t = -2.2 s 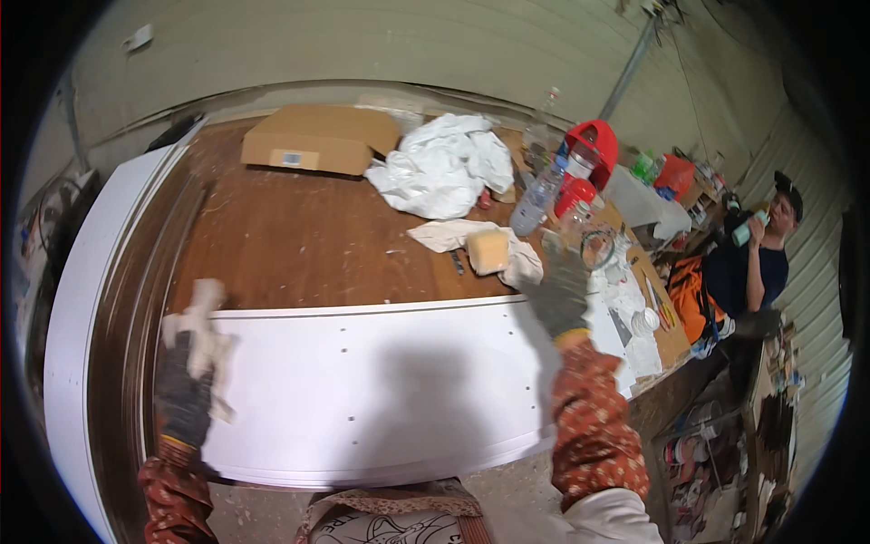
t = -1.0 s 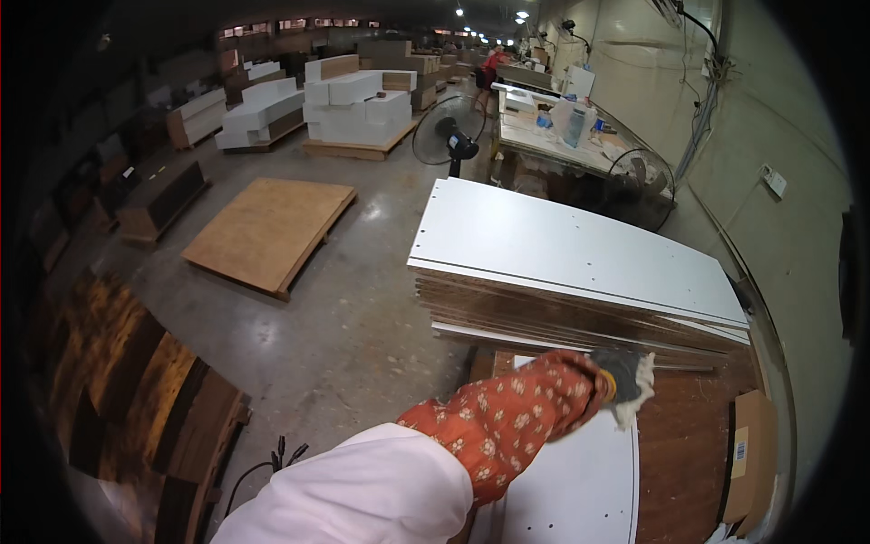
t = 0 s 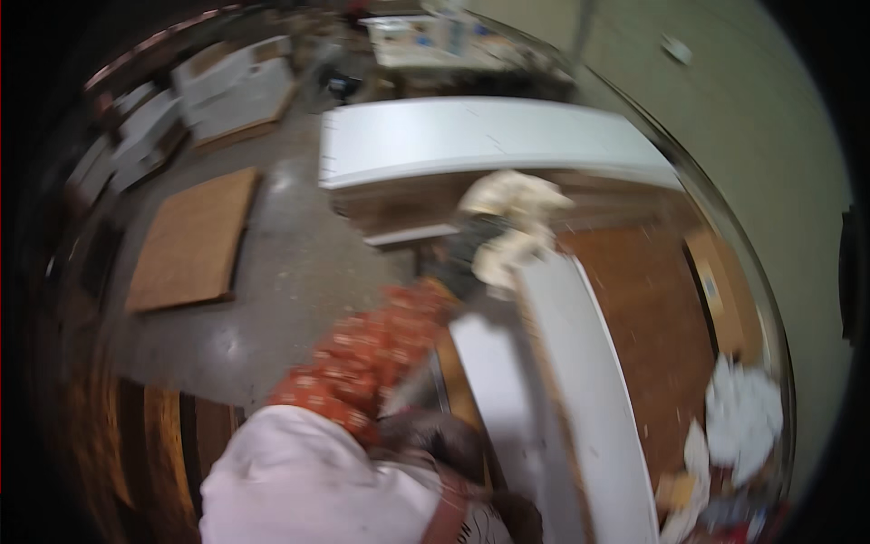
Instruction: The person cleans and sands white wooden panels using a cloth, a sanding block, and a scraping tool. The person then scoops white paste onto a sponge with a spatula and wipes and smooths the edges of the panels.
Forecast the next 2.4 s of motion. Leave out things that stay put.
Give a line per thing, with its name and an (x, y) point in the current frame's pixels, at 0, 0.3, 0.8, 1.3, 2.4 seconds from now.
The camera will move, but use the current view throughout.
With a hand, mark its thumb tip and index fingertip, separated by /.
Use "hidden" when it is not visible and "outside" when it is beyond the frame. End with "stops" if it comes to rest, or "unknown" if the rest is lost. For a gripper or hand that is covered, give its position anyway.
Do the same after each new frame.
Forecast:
cream wiping rag: (514, 224) (471, 232) (583, 506) (638, 494) outside
white grooved wooden panel: (598, 422) (555, 430) (539, 441) stops
left hand: (522, 288)/(545, 253) (477, 233)/(477, 223) (550, 526)/(590, 503) (612, 526)/(648, 496) (611, 426)/(636, 415)
right hand: (645, 509)/(666, 502) outside outside outside outside

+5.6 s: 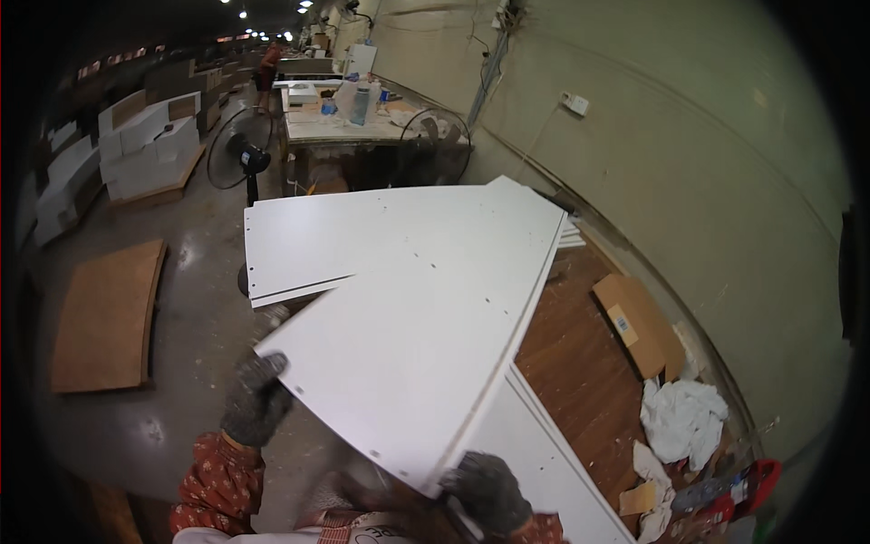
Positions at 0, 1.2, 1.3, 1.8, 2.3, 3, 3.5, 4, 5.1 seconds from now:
large beige cloth: (652, 490) (652, 490) (652, 490) (646, 478) (690, 515) (536, 489) (538, 481) (396, 398) (406, 486)
white grooved wooden panel: (435, 320) (430, 214) stops
flat gray sanding block: outside outside outside outside outside outside (610, 526) (582, 468) (406, 360)
left hand: (278, 367)/(272, 317) (396, 312)/(403, 286) (439, 434)/(472, 412) (507, 507)/(529, 485) outside/(613, 475) (542, 503)/(558, 473) (548, 507)/(567, 478) (408, 404)/(402, 365) (435, 456)/(441, 447)
right hand: (439, 499)/(431, 469) (581, 519)/(609, 507) outside (634, 511)/(659, 492) outside/(684, 529) outside (595, 541)/(608, 518) (567, 477)/(576, 462) (416, 374)/(416, 360)

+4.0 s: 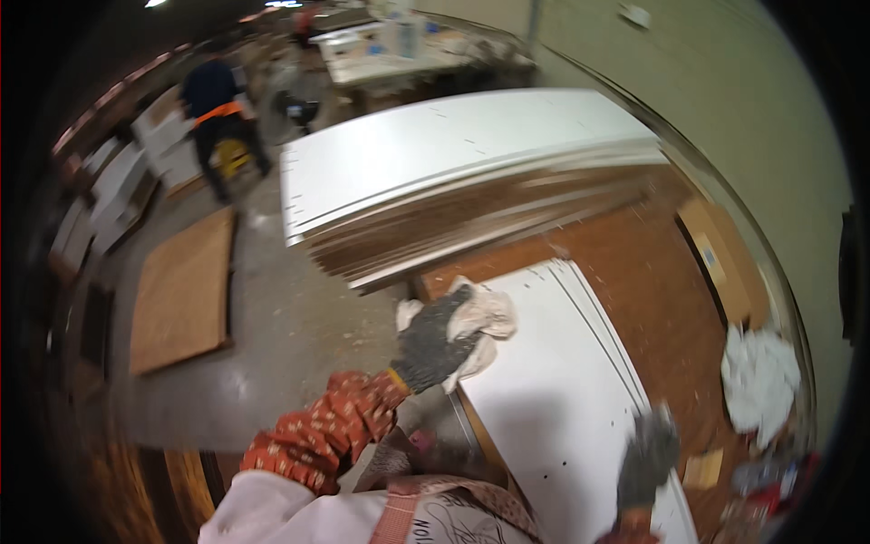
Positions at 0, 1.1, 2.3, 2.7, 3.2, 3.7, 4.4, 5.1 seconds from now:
large beige cloth: (459, 330) (459, 414) (417, 391) (578, 428) (609, 434) (649, 476) (651, 457) (585, 307)
flat gray sanding block: (655, 422) (470, 289) (563, 293) (646, 429) (654, 506) outside outside outside
left hand: (472, 337)/(465, 292) (500, 396)/(508, 386) (434, 366)/(445, 366) (596, 416)/(604, 418) (592, 460)/(632, 437) (635, 489)/(671, 478) (640, 468)/(672, 461) (591, 332)/(621, 315)
right hand: (638, 431)/(650, 413) (481, 302)/(480, 286) (548, 315)/(557, 299) (628, 442)/(644, 435) (646, 516)/(669, 505) outside outside outside

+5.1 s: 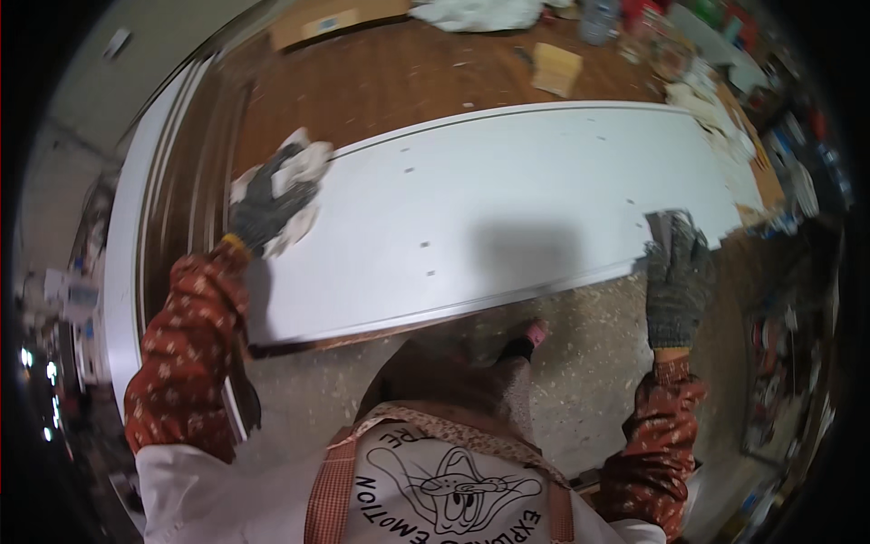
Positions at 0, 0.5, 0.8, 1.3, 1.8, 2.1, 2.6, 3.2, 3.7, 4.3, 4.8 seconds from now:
large beige cloth: (283, 193) (297, 192) (281, 194) (270, 201) (402, 167) (702, 215) (393, 208) (370, 224) stops
yellow sponge block: (556, 68) (556, 68) (556, 68) (556, 68) (556, 68) (556, 68) (556, 68) (631, 49) (686, 118) (678, 118) (691, 122)
flat gray sanding block: (666, 228) (285, 313) (606, 227) (608, 177) (616, 210) (712, 193) (637, 60) (589, 60) stops
left hand: (310, 191)/(306, 148) (320, 186)/(316, 163) (312, 178)/(305, 149) (293, 198)/(290, 158) (439, 165)/(426, 121) (719, 255)/(725, 219) (429, 201)/(384, 166) (395, 211)/(361, 181) (383, 206)/(355, 179) (384, 206)/(355, 179) (392, 205)/(365, 177)
right hand: (640, 253)/(649, 214) (280, 351)/(265, 318) (552, 268)/(551, 231) (599, 212)/(601, 187) (646, 237)/(645, 206) (722, 199)/(724, 180) (646, 78)/(649, 42) (639, 54)/(627, 26) (688, 116)/(687, 96) (671, 111)/(672, 109) (686, 108)/(686, 97)

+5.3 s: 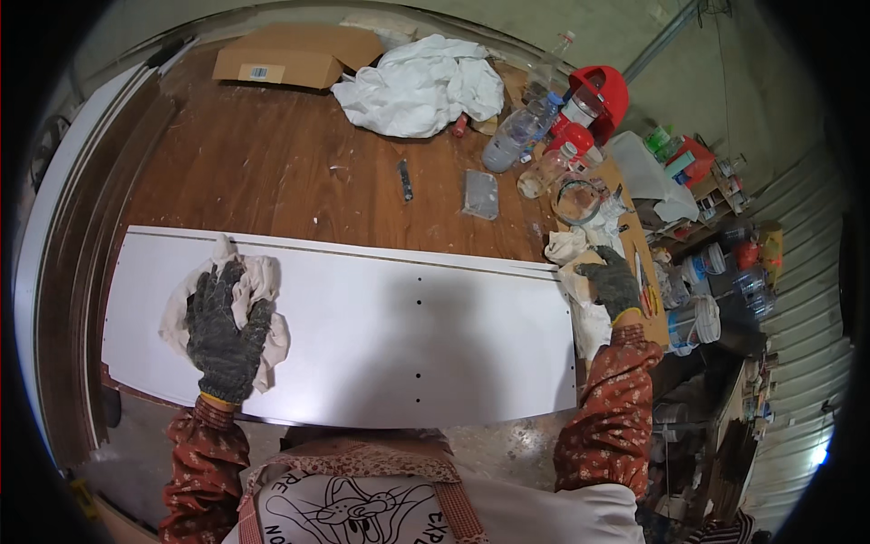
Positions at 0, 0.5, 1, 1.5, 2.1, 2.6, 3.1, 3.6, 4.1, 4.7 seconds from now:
large beige cloth: (228, 313) (207, 347) (164, 359) (180, 355) (178, 364) (175, 362) (188, 383) (180, 380) (126, 385) (118, 367)
yellow sponge block: (582, 276) (444, 252) (204, 231) (147, 184) (147, 208) (152, 192) (137, 196) (99, 365) (90, 308) (276, 414)
left hand: (253, 305)/(236, 273) (249, 349)/(220, 299) (198, 377)/(165, 340) (209, 380)/(188, 340) (201, 383)/(183, 346) (198, 385)/(178, 344) (216, 402)/(192, 364) (176, 380)/(178, 369) (142, 376)/(130, 361) (121, 380)/(111, 362)
right hand: (576, 277)/(586, 253) (436, 245)/(454, 220) (196, 236)/(198, 208) (133, 198)/(133, 164) (135, 218)/(134, 189) (136, 208)/(139, 182) (115, 203)/(125, 180) (99, 378)/(82, 361) (86, 333)/(66, 304) (270, 429)/(255, 419)

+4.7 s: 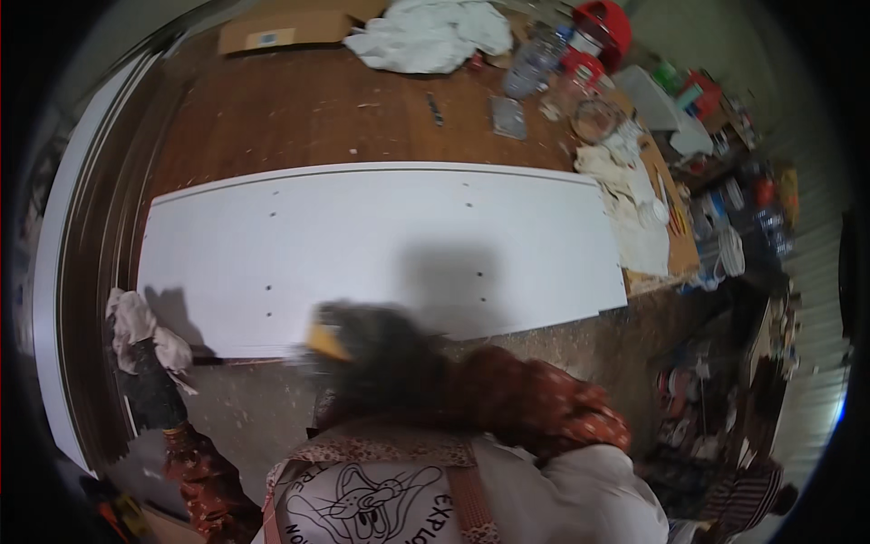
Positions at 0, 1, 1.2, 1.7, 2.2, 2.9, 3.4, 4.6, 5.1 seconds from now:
large beige cloth: (147, 337) (233, 200) (141, 248) (253, 187) (404, 188) (372, 245) stops
white grooved wooden panel: (381, 256) (381, 256) (364, 267) (376, 269) (428, 258) (472, 258) stops
yellow sponge block: (328, 335) (608, 153) (547, 123) stops
small thin spatula: hidden hidden hidden hidden hidden (633, 117) (618, 196) (594, 201) (602, 197)
left hand: (150, 349)/(139, 335) (248, 187)/(224, 174) (149, 225)/(133, 217) (284, 183)/(273, 148) (421, 210)/(443, 175) (376, 237)/(357, 206) (375, 234)/(359, 201) (377, 237)/(362, 201) (381, 239)/(363, 201)
right hand: (321, 355)/(305, 340) (602, 166)/(626, 148) (548, 184)/(566, 166) (555, 209)/(580, 197) (666, 209)/(674, 203) (636, 127)/(638, 124) (642, 195)/(635, 193) (608, 207)/(608, 205) (616, 201)/(622, 204)

